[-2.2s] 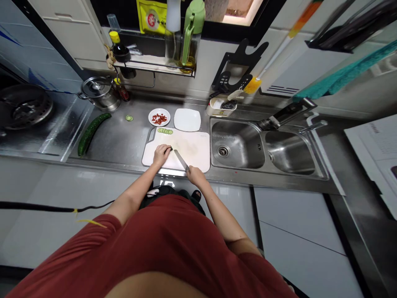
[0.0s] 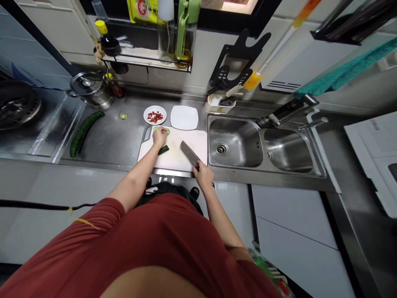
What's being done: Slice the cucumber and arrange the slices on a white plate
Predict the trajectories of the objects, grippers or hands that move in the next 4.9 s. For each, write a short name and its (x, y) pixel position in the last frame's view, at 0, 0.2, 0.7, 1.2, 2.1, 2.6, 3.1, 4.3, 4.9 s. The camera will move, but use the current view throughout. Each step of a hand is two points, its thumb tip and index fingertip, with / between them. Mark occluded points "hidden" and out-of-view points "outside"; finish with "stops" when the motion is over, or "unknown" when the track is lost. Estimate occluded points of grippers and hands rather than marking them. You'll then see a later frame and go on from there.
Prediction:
kitchen knife: (192, 156) (192, 157) (192, 155) (191, 155) (185, 153) (173, 149) (171, 150) stops
left hand: (165, 132)/(167, 131) (165, 131)/(167, 130) (167, 130)/(169, 131) (163, 131)/(165, 130) (163, 148)/(164, 146) (165, 149)/(167, 147) stops
right hand: (195, 167)/(197, 164) (196, 168)/(198, 164) (195, 167)/(197, 164) (195, 167)/(197, 163) (189, 163)/(190, 162) (179, 159)/(180, 159) (177, 159)/(177, 159) stops

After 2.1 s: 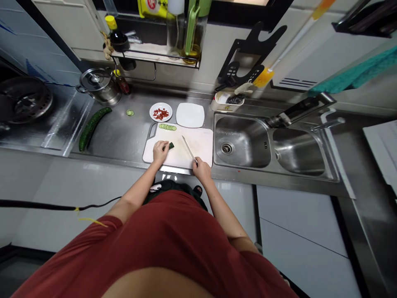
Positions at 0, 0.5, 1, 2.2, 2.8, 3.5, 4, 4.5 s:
kitchen knife: (190, 151) (178, 147) (176, 147) (175, 146) stops
right hand: (194, 161)/(195, 160) (184, 156)/(185, 157) (182, 156)/(182, 156) (182, 155)/(180, 154) stops

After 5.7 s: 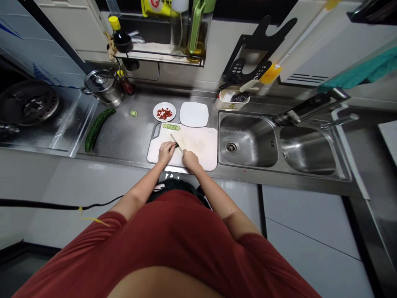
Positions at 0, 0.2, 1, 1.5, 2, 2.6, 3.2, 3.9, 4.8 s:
kitchen knife: (178, 146) (175, 142) (181, 149) (185, 155) (187, 158) (188, 159) (191, 153) (196, 155) (204, 155)
round cucumber slice: hidden hidden hidden hidden hidden hidden (191, 146) (192, 146) (180, 128)
left hand: (175, 146)/(176, 144) (175, 146)/(176, 144) (175, 146)/(176, 144) (175, 146)/(176, 144) (175, 146)/(176, 144) (174, 146)/(176, 145) (172, 144)/(173, 141) (194, 148)/(194, 144) (177, 130)/(179, 127)
right hand: (186, 156)/(183, 155) (182, 151)/(180, 150) (188, 160)/(186, 158) (193, 165)/(191, 164) (195, 168)/(193, 167) (196, 169)/(195, 169) (195, 163)/(198, 155) (199, 164)/(201, 154) (207, 164)/(209, 161)

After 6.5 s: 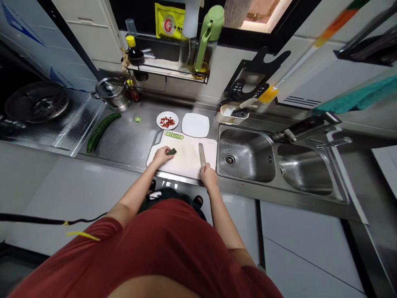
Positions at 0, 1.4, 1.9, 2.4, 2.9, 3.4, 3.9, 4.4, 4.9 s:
kitchen knife: (202, 156) (202, 156) (202, 155) (196, 156) (182, 155) (182, 155) stops
short cucumber piece: (171, 152) (148, 141) stops
round cucumber slice: (182, 137) (182, 137) (181, 137) (175, 143) stops
left hand: (172, 156)/(170, 151) (177, 140)/(178, 136) (181, 138)/(182, 136) (174, 143)/(174, 140) (169, 143)/(170, 140) stops
right hand: (204, 167)/(205, 167) (203, 167)/(204, 167) (203, 167)/(204, 167) (199, 167)/(200, 167) (189, 165)/(189, 164) (189, 164)/(189, 163) (190, 163)/(187, 161) stops

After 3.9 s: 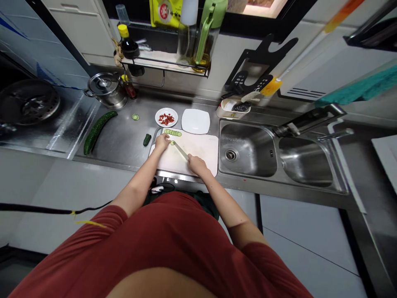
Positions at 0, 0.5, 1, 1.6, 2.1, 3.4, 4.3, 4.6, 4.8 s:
kitchen knife: (182, 152) (181, 150) (181, 150) (181, 150) (181, 151) (185, 155) (194, 153) stops
round cucumber slice: (172, 143) (172, 143) (172, 143) (172, 143) (172, 143) (172, 143) (173, 143) (170, 140) (167, 137)
right hand: (191, 161)/(189, 160) (191, 159)/(188, 158) (191, 159)/(187, 158) (191, 159)/(187, 158) (190, 159)/(187, 158) (194, 165)/(192, 163) (197, 165)/(198, 163) stops

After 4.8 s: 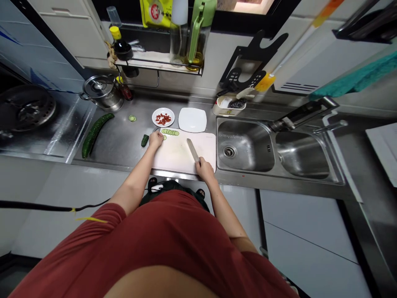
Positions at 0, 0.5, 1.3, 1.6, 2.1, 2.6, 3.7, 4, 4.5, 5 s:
kitchen knife: (193, 151) (193, 151) (193, 151) (193, 151) (187, 153) (184, 156) stops
round cucumber slice: (177, 133) (177, 133) (177, 134) (176, 139) (176, 146) stops
left hand: (163, 138)/(163, 137) (166, 139)/(163, 136) (176, 135)/(177, 132) (175, 140)/(174, 138) (173, 147)/(173, 143) stops
right hand: (197, 162)/(198, 161) (198, 161)/(199, 160) (198, 161)/(198, 161) (197, 161)/(198, 161) (194, 164)/(194, 164) (191, 167)/(191, 166) (191, 165)/(188, 163) stops

